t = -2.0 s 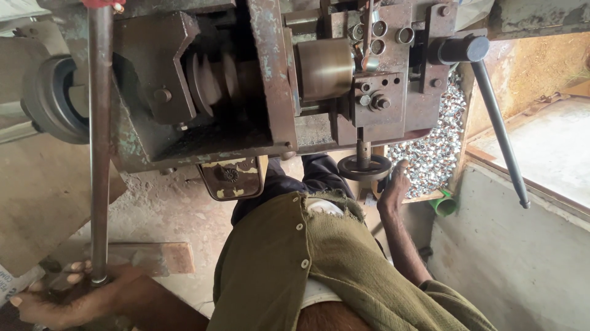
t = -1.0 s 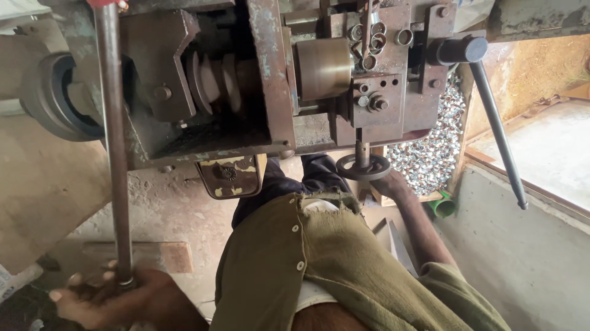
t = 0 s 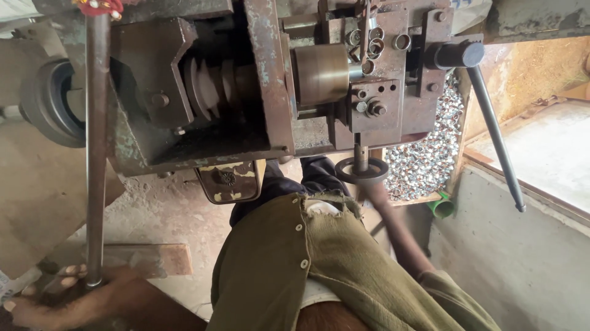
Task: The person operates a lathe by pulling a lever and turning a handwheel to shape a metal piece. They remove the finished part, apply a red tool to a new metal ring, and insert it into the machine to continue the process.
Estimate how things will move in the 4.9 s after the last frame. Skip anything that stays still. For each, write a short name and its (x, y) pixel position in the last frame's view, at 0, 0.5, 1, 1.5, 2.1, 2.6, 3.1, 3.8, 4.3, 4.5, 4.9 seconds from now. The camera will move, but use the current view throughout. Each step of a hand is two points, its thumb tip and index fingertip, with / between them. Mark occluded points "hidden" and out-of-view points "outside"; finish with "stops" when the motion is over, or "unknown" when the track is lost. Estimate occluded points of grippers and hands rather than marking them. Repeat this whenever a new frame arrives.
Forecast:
long steel lever with red thread: (96, 149) (93, 152) (93, 154) (93, 149) (95, 145) (99, 151) (99, 150) (101, 148) (100, 144) (107, 144) (105, 147)
left hand: (71, 271)/(14, 300) (65, 277)/(4, 308) (78, 275)/(6, 309) (66, 275)/(10, 307) (71, 274)/(18, 300) (71, 276)/(11, 309) (82, 275)/(17, 306) (76, 273)/(19, 304) (74, 274)/(22, 308) (98, 281)/(41, 304) (76, 272)/(20, 302)
right hand: (355, 175)/(355, 171) (399, 168)/(372, 175) (399, 168)/(376, 188) (378, 178)/(374, 186) (340, 171)/(341, 173) (337, 183)/(341, 182) (400, 168)/(378, 181) (336, 174)/(337, 176) (338, 179)/(337, 179) (352, 171)/(349, 164) (376, 187)/(368, 182)

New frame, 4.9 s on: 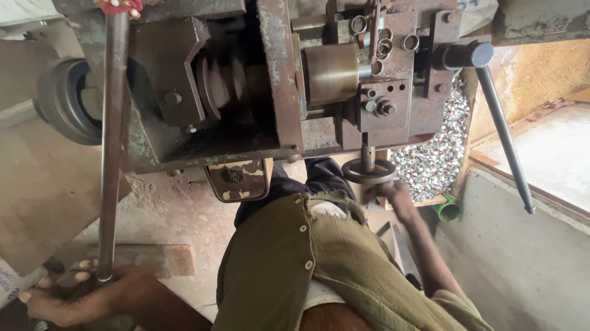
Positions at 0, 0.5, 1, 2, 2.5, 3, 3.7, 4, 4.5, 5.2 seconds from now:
left hand: (82, 268)/(28, 298) (82, 268)/(27, 298) (101, 267)/(32, 294) (96, 270)/(45, 305) (82, 264)/(32, 290) (84, 267)/(22, 300) (89, 267)/(35, 295) (96, 262)/(33, 289) (102, 261)/(38, 298) (89, 263)/(32, 293)
right hand: (381, 188)/(372, 183) (399, 172)/(377, 173) (415, 169)/(388, 182) (353, 172)/(351, 164) (373, 188)/(364, 186) (386, 174)/(371, 180) (410, 168)/(389, 185) (347, 177)/(345, 180) (339, 181)/(341, 183) (376, 174)/(374, 173)

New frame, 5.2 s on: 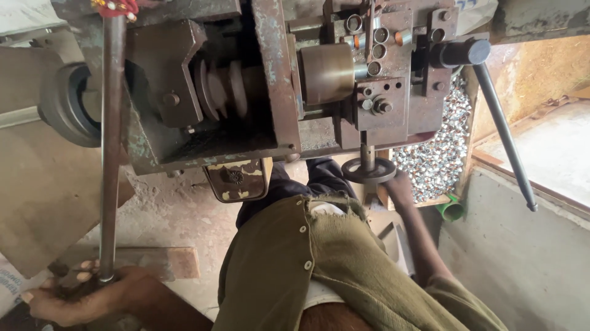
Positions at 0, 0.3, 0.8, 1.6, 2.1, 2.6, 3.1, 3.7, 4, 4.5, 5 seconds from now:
left hand: (90, 263)/(33, 294) (70, 273)/(24, 299) (88, 267)/(30, 297) (90, 265)/(30, 293) (103, 264)/(57, 296) (84, 269)/(29, 297) (88, 266)/(34, 294) (91, 270)/(39, 298) (89, 272)/(36, 300) (102, 265)/(55, 300) (86, 272)/(31, 301)
right hand: (377, 172)/(375, 171) (362, 177)/(358, 176) (413, 168)/(390, 185) (379, 169)/(372, 169) (360, 168)/(357, 167) (364, 169)/(363, 164) (409, 166)/(382, 172) (394, 170)/(374, 185) (356, 168)/(354, 169) (359, 171)/(349, 164) (381, 174)/(375, 168)

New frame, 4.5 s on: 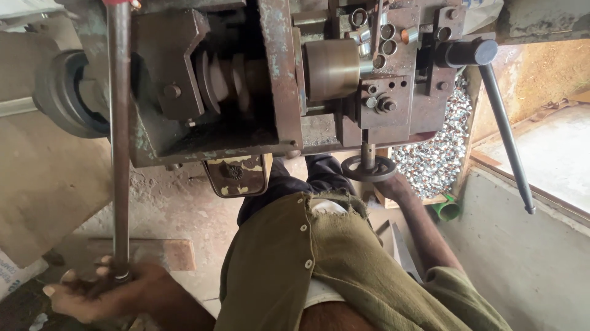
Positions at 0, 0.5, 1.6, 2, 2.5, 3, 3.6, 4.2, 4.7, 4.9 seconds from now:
long steel lever with red thread: (121, 141) (119, 143) (116, 149) (109, 144) (137, 133) (124, 142) (137, 137) (127, 139) (121, 140) (114, 136)
black lathe handwheel: (369, 168) (372, 173) (368, 174) (368, 170) (368, 169) (373, 170) (376, 170) (378, 165) (378, 157) (374, 154)
left hand: (108, 255)/(60, 287) (91, 260)/(36, 287) (82, 264)/(34, 289) (79, 262)/(21, 292) (111, 259)/(66, 281) (79, 257)/(35, 285) (70, 267)/(54, 257) (78, 254)/(30, 279) (80, 251)/(28, 267) (70, 260)/(26, 276)
right hand: (365, 174)/(355, 167) (386, 178)/(381, 172) (409, 172)/(385, 169) (369, 173)/(371, 173) (365, 174)/(358, 167) (372, 174)/(376, 165) (417, 168)/(388, 180) (412, 164)/(386, 170) (388, 173)/(381, 169) (356, 163)/(352, 156)

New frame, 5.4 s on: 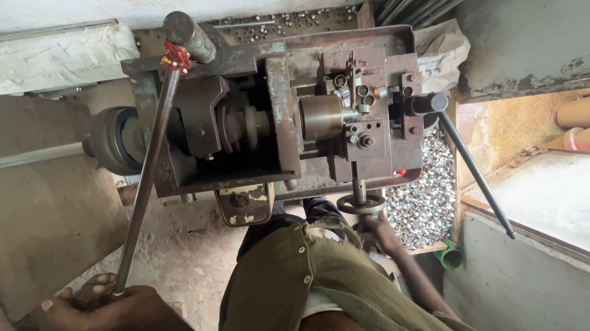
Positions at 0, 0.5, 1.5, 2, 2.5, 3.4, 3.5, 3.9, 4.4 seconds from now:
left hand: (85, 286)/(50, 301) (85, 289)/(54, 301) (86, 292)/(54, 308) (86, 300)/(52, 314) (85, 300)/(49, 310) (62, 327)/(53, 307) (84, 306)/(54, 309) (90, 306)/(55, 317) (95, 303)/(56, 328)
right hand: (366, 221)/(362, 214) (385, 206)/(371, 217) (359, 210)/(356, 215) (354, 226)/(350, 223) (334, 221)/(335, 221) (399, 207)/(375, 220) (400, 206)/(379, 219) (384, 207)/(368, 217) (374, 224)/(367, 226)

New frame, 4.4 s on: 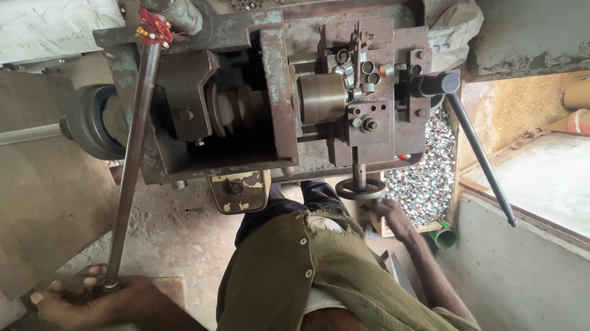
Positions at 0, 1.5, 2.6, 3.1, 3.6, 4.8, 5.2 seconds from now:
long steel lever with red thread: (131, 165) (133, 164) (143, 164) (134, 165) (133, 164) (140, 160) (136, 163)
left hand: (79, 279)/(36, 303) (88, 273)/(42, 294) (108, 268)/(62, 295) (87, 271)/(42, 294) (87, 270)/(44, 292) (100, 267)/(49, 289) (98, 271)/(51, 295)
right hand: (373, 204)/(366, 205) (399, 186)/(375, 200) (354, 196)/(347, 191) (373, 207)/(365, 206) (386, 193)/(365, 204) (344, 198)/(340, 194) (338, 207)/(337, 197)

